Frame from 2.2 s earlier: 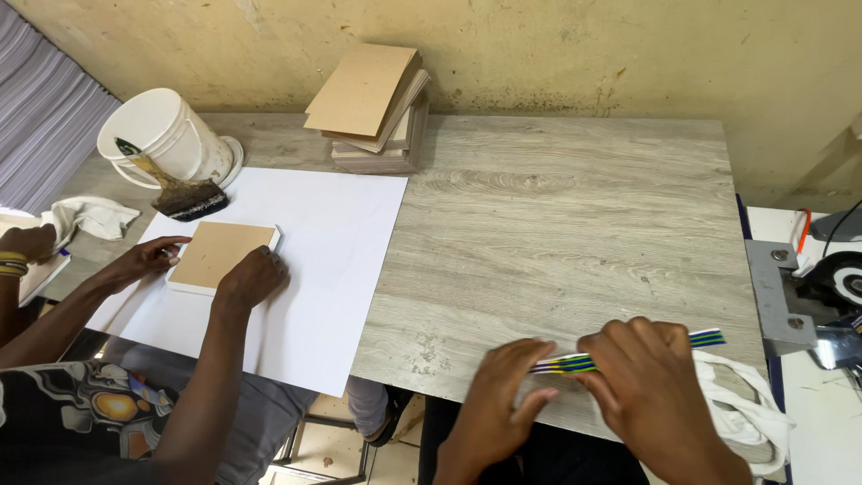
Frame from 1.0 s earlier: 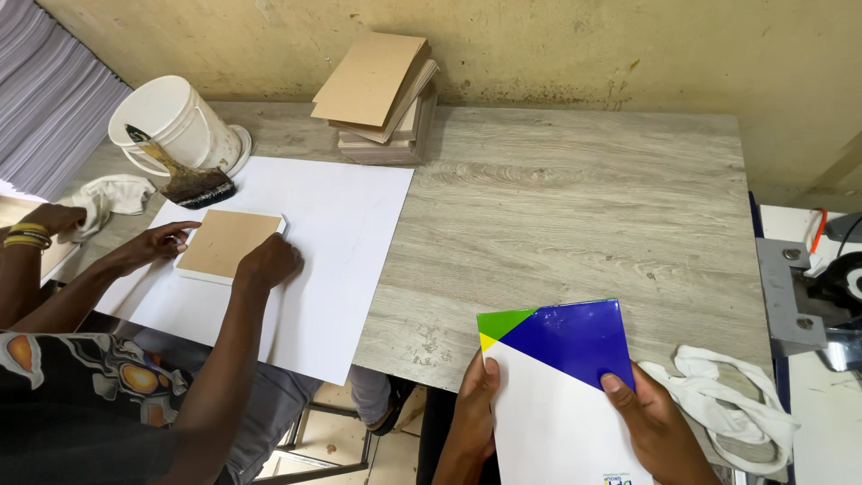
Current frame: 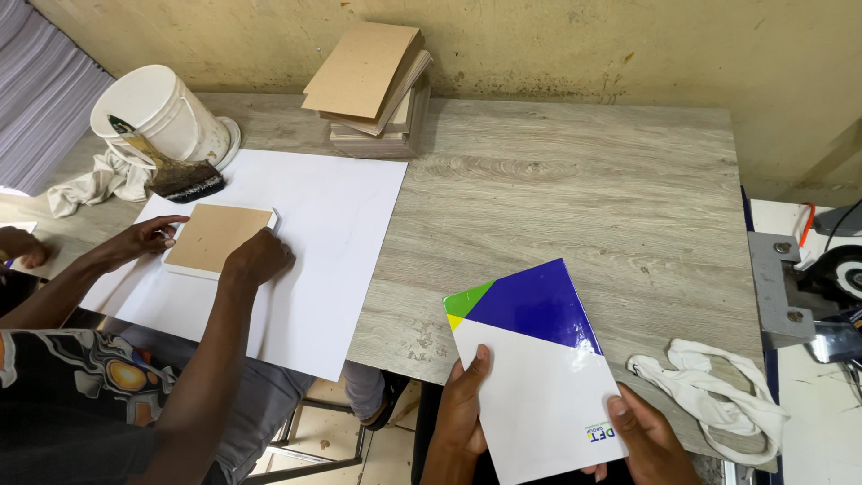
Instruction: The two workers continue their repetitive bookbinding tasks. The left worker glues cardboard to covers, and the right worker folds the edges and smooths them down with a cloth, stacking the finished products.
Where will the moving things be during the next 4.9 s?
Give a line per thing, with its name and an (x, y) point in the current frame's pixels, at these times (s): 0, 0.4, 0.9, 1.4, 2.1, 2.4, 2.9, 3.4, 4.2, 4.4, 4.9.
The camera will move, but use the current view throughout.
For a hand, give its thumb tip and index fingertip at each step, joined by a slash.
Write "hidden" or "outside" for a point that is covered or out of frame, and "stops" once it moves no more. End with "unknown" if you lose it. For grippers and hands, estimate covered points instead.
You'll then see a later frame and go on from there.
stack of blue and white printed covers: (535, 370) (526, 342) (535, 337) (537, 343) (542, 344) (542, 351) (548, 355) (547, 356) (559, 316) (596, 253) (598, 255)
left hand: (486, 355)/(495, 340) (470, 360)/(478, 328) (472, 351)/(474, 335) (485, 356)/(478, 341) (463, 343)/(480, 344) (468, 357)/(480, 356) (484, 349)/(485, 368) (496, 370)/(484, 362) (514, 351)/(488, 328) (472, 361)/(466, 344) (357, 288)/(355, 279)
right hand: (612, 408)/(579, 402) (622, 365)/(606, 357) (615, 336)/(619, 355) (610, 330)/(596, 330) (626, 338)/(618, 323) (600, 354)/(592, 349) (573, 349)/(618, 346) (575, 371)/(599, 355) (611, 354)/(621, 319) (645, 293)/(654, 266) (650, 356)/(651, 338)

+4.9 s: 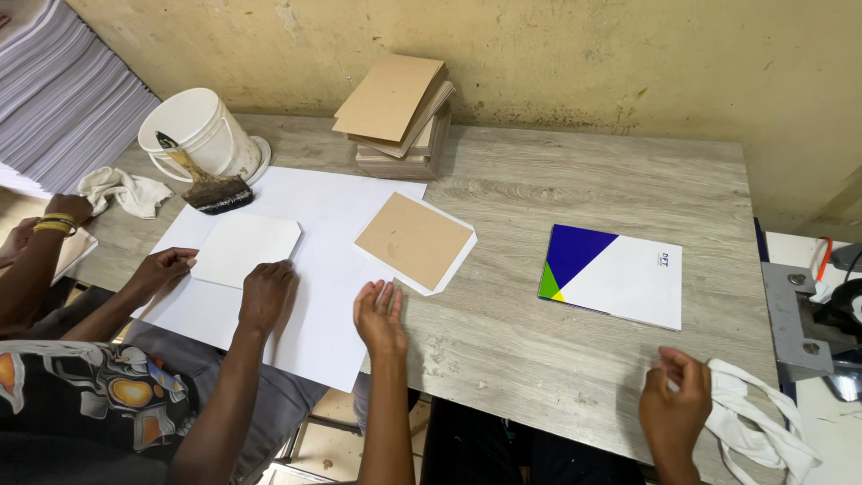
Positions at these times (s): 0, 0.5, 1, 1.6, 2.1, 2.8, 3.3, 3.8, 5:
cardboard cover with paper flaps: (414, 242) (414, 242) (427, 236) (444, 255) (547, 427) (558, 434) (546, 423) (542, 394) (536, 402)
white cloth with loops: (752, 424) (752, 424) (752, 424) (752, 424) (752, 424) (752, 424) (752, 424) (752, 424) (681, 350)
left hand: (375, 299)/(373, 291) (339, 265)/(323, 254) (371, 240)/(353, 242) (390, 285)/(369, 262) (468, 462)/(443, 439) (478, 428)/(476, 401) (491, 384)/(492, 382) (496, 345)/(497, 334) (547, 392)/(574, 368)
right hand: (663, 377)/(664, 359) (646, 393)/(640, 379) (646, 393)/(639, 382) (655, 361)/(650, 353) (566, 404)/(560, 372) (589, 406)/(589, 395) (586, 413)/(583, 387) (594, 385)/(589, 352) (589, 357)/(580, 350)

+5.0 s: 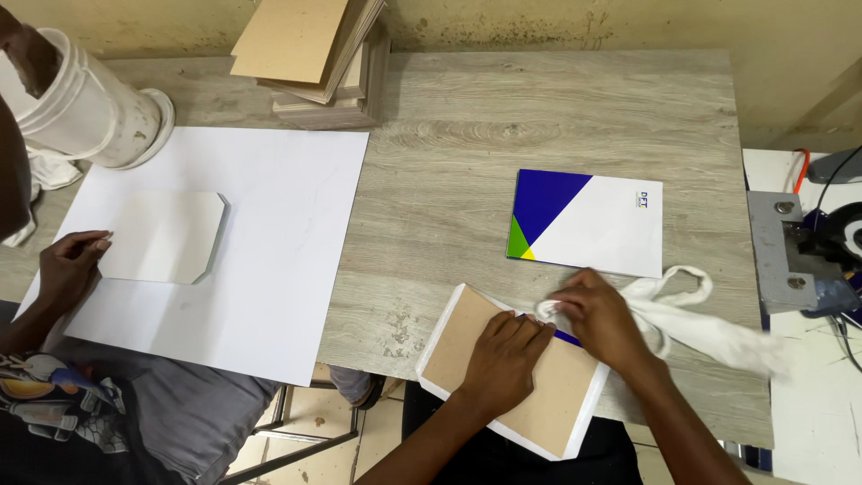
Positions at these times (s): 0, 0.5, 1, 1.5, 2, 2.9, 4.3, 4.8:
cardboard cover with paper flaps: (513, 373) (515, 370) (516, 371) (513, 371) (512, 366) (518, 366) (520, 392) (542, 399)
white cloth with loops: (673, 319) (661, 302) (693, 313) (660, 311) (662, 303) (635, 299) (727, 325) (727, 325)
left hand: (525, 361)/(552, 335) (520, 355)/(537, 348) (527, 357)/(539, 322) (530, 356)/(527, 311) (549, 362)/(517, 312) (529, 349)/(508, 331) (483, 407)/(489, 381) (494, 374)/(507, 352)
right hand: (566, 316)/(557, 309) (574, 341)/(572, 349) (619, 371)/(621, 373) (569, 356)/(563, 334) (580, 343)/(579, 354) (549, 324)/(548, 332) (567, 393)/(566, 375) (563, 372)/(552, 341)

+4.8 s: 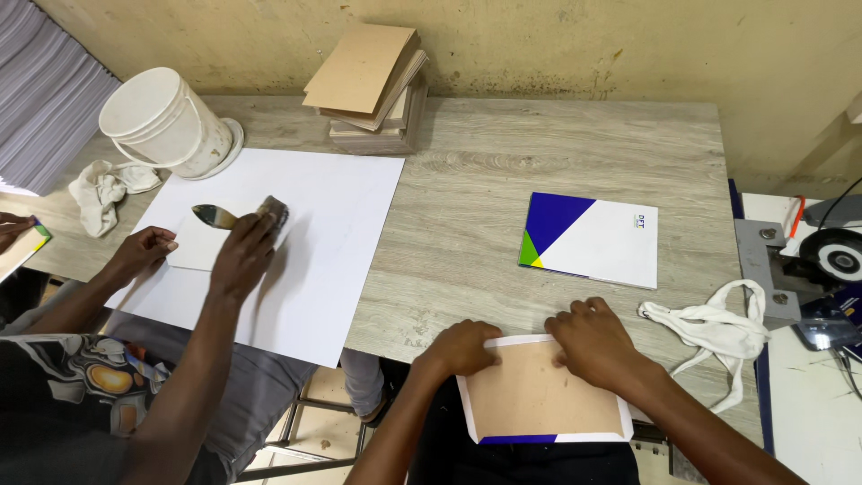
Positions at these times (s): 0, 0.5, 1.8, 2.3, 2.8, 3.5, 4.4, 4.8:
cardboard cover with paper flaps: (543, 391) (529, 365) (525, 353) (524, 361) (523, 363) (526, 366) (524, 363) (523, 356)
white cloth with loops: (714, 333) (714, 333) (714, 333) (727, 324) (684, 304) (710, 305) (642, 312) (634, 300)
left hand: (500, 364)/(513, 347) (487, 323)/(488, 313) (541, 340)/(553, 308) (535, 355)/(560, 327) (540, 359)/(556, 333) (544, 347)/(555, 322) (556, 349)/(533, 315) (532, 333)/(522, 310)
right hand: (563, 367)/(554, 340) (580, 351)/(576, 321) (572, 374)/(572, 339) (647, 320)/(642, 313) (592, 343)/(589, 353) (634, 335)/(620, 343) (555, 328)/(554, 338) (544, 328)/(546, 335)

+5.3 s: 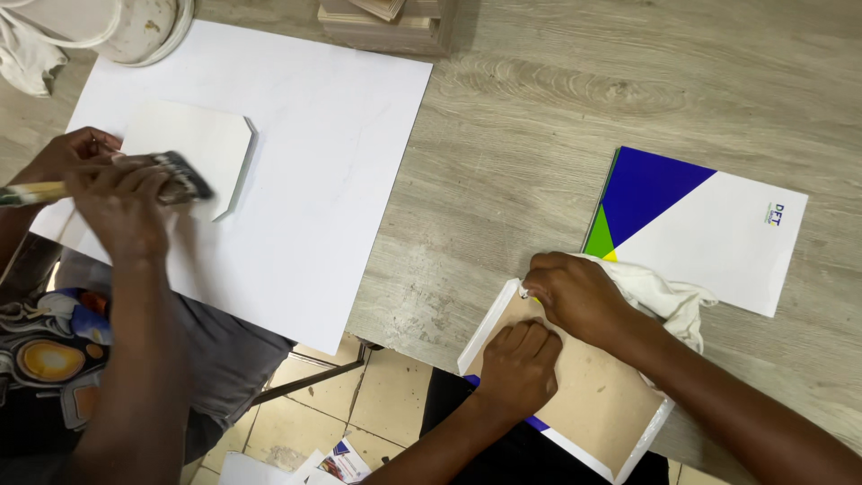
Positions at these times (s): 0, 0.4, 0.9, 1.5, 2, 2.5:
cardboard cover with paper flaps: (571, 383) (564, 379) (566, 385) (567, 388) (594, 418) (596, 468)
white cloth with loops: (660, 296) (663, 301) (788, 365) (841, 399) stops
left hand: (537, 359)/(549, 356) (542, 342)/(537, 306) (547, 354)/(546, 304) (484, 412)/(485, 405) (553, 459)/(558, 434) (523, 460)/(525, 456)
right hand: (540, 293)/(553, 309) (538, 296)/(544, 306) (685, 382)/(681, 392) (699, 386)/(687, 369) (631, 365)/(627, 357) (639, 411)/(622, 425)

